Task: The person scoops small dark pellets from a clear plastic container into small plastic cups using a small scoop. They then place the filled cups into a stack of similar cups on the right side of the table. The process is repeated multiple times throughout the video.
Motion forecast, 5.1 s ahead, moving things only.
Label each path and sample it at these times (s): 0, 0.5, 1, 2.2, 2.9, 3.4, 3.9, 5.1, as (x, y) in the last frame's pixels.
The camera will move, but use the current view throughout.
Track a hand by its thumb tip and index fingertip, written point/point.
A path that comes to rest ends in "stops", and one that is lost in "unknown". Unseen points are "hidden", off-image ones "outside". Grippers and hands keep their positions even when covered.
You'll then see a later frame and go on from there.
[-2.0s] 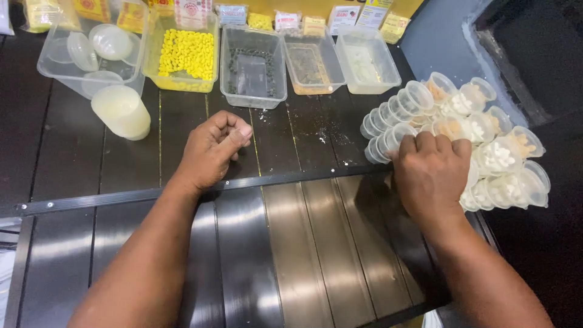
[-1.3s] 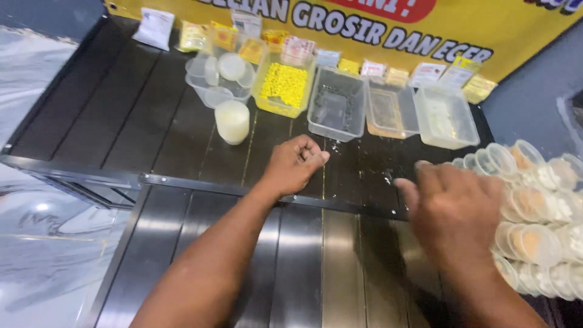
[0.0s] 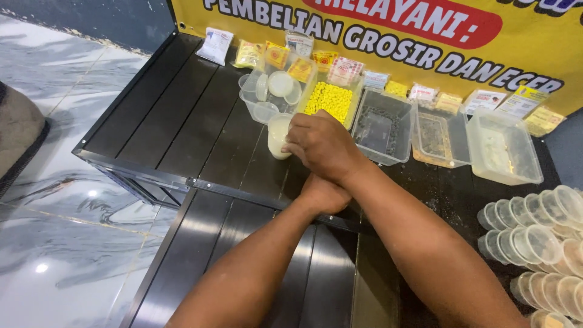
small clear plastic cup: (281, 128) (344, 146) (346, 168) (339, 160) (344, 166) (340, 168) (340, 161) (326, 155)
left hand: (352, 170)/(343, 158) (359, 175)/(345, 156) (366, 183)/(349, 156) (361, 172)/(342, 151) (366, 181)/(349, 157) (366, 183)/(353, 167) (363, 174)/(343, 150) (354, 161)/(331, 144)
right hand: (285, 143)/(290, 142) (343, 154)/(348, 161) (383, 128)/(380, 136) (347, 139)/(357, 155) (373, 114)/(374, 144) (339, 128)/(341, 152) (381, 125)/(379, 141) (355, 156)/(354, 156)

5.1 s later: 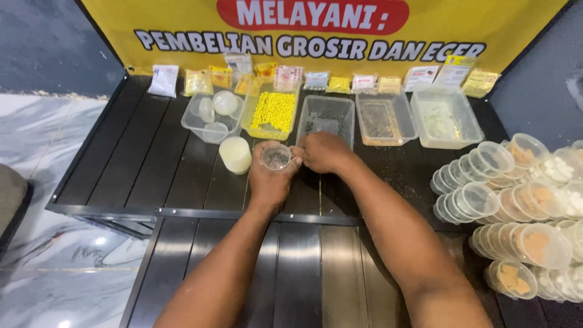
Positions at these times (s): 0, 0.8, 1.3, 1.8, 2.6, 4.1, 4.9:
clear rectangular container of dark pellets: (326, 123) (326, 123) (326, 123) (326, 123) (326, 123) (325, 136) (330, 131)
left hand: (301, 158)/(278, 147) (302, 159)/(279, 146) (304, 158)/(281, 145) (303, 158)/(280, 145) (303, 157)/(282, 146) (309, 168)/(290, 151) (309, 167)/(288, 150)
right hand: (300, 154)/(302, 153) (301, 153)/(305, 156) (294, 146)/(311, 161) (293, 145)/(312, 162) (291, 142)/(311, 161) (313, 113)/(321, 129) (360, 157)/(360, 158)

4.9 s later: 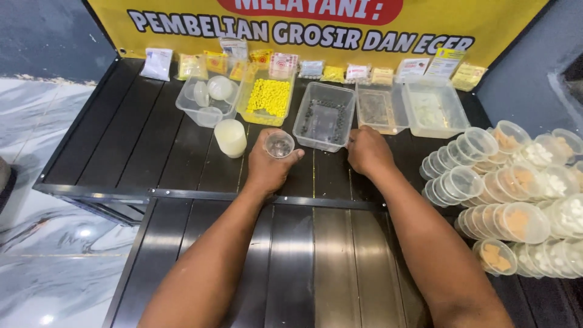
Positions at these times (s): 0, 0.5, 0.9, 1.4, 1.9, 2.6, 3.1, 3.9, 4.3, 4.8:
small clear plastic cup: (279, 146) (281, 148) (282, 148) (289, 152) (291, 154) (278, 145) (284, 146) (281, 150) (286, 148) (295, 154)
round clear plastic lid: hidden hidden hidden hidden hidden hidden hidden hidden (293, 127) (295, 150)
left hand: (303, 152)/(283, 136) (304, 155)/(285, 138) (304, 155)/(285, 139) (310, 163)/(296, 140) (312, 165)/(302, 141) (301, 148)/(287, 139) (306, 152)/(288, 139) (298, 156)/(286, 139) (308, 154)/(291, 138) (312, 166)/(303, 141)
right hand: (353, 145)/(352, 146) (353, 157)/(352, 158) (352, 166)/(354, 169) (340, 152)/(339, 150) (318, 133)/(315, 128) (336, 127)/(336, 123) (278, 101)/(279, 98) (221, 83)/(218, 83) (301, 115)/(301, 116) (303, 137)/(308, 141)

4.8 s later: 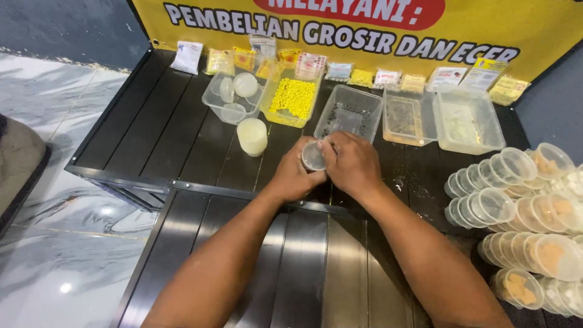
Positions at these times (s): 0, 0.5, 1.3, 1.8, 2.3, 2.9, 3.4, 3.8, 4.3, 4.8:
small clear plastic cup: (313, 158) (311, 159) (307, 157) (308, 157) (313, 157) (308, 156) (308, 164) (309, 161) (308, 160) (396, 207)
round clear plastic lid: (314, 155) (312, 157) (308, 155) (309, 154) (314, 156) (309, 154) (309, 163) (310, 160) (310, 158) (397, 205)
left hand: (330, 172)/(323, 146) (303, 140)/(321, 149) (294, 139)/(308, 143) (296, 143)/(298, 142) (303, 142)/(306, 142) (299, 142)/(298, 143) (297, 144)/(298, 148) (297, 147)/(293, 147) (293, 145)/(294, 148) (330, 165)/(343, 177)
right hand: (324, 142)/(329, 147) (319, 142)/(322, 147) (309, 147)/(311, 144) (315, 148)/(311, 144) (318, 149)/(315, 145) (315, 151)/(313, 145) (315, 152)/(316, 148) (317, 153)/(317, 149) (306, 181)/(311, 152) (391, 213)/(393, 194)

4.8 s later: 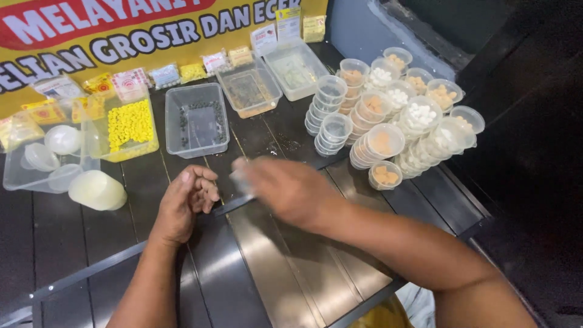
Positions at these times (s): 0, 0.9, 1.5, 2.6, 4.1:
small clear plastic cup: (242, 180) (335, 126) (335, 121) stops
round clear plastic lid: (241, 178) (336, 123) (335, 118) stops
left hand: (190, 172)/(215, 174) (201, 176)/(214, 179) (202, 177)/(215, 179) (202, 177)/(215, 179) (182, 168)/(185, 171)
right hand: (246, 187)/(239, 170) (334, 135)/(332, 120) (333, 135)/(333, 122) (274, 206)/(276, 190) (121, 184)/(118, 171)

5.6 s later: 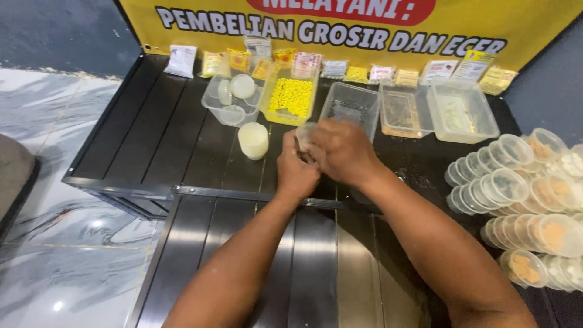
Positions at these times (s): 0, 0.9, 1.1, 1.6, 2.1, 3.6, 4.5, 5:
small clear plastic cup: (307, 138) (293, 143) stops
left hand: (320, 158)/(304, 134) (318, 143)/(295, 130) stops
right hand: (307, 147)/(316, 148) (316, 140)/(329, 136) (319, 140)/(329, 138) (317, 143)/(329, 133) (316, 142)/(336, 134) (326, 146)/(331, 156) (322, 144)/(332, 151) (321, 147)/(330, 157)

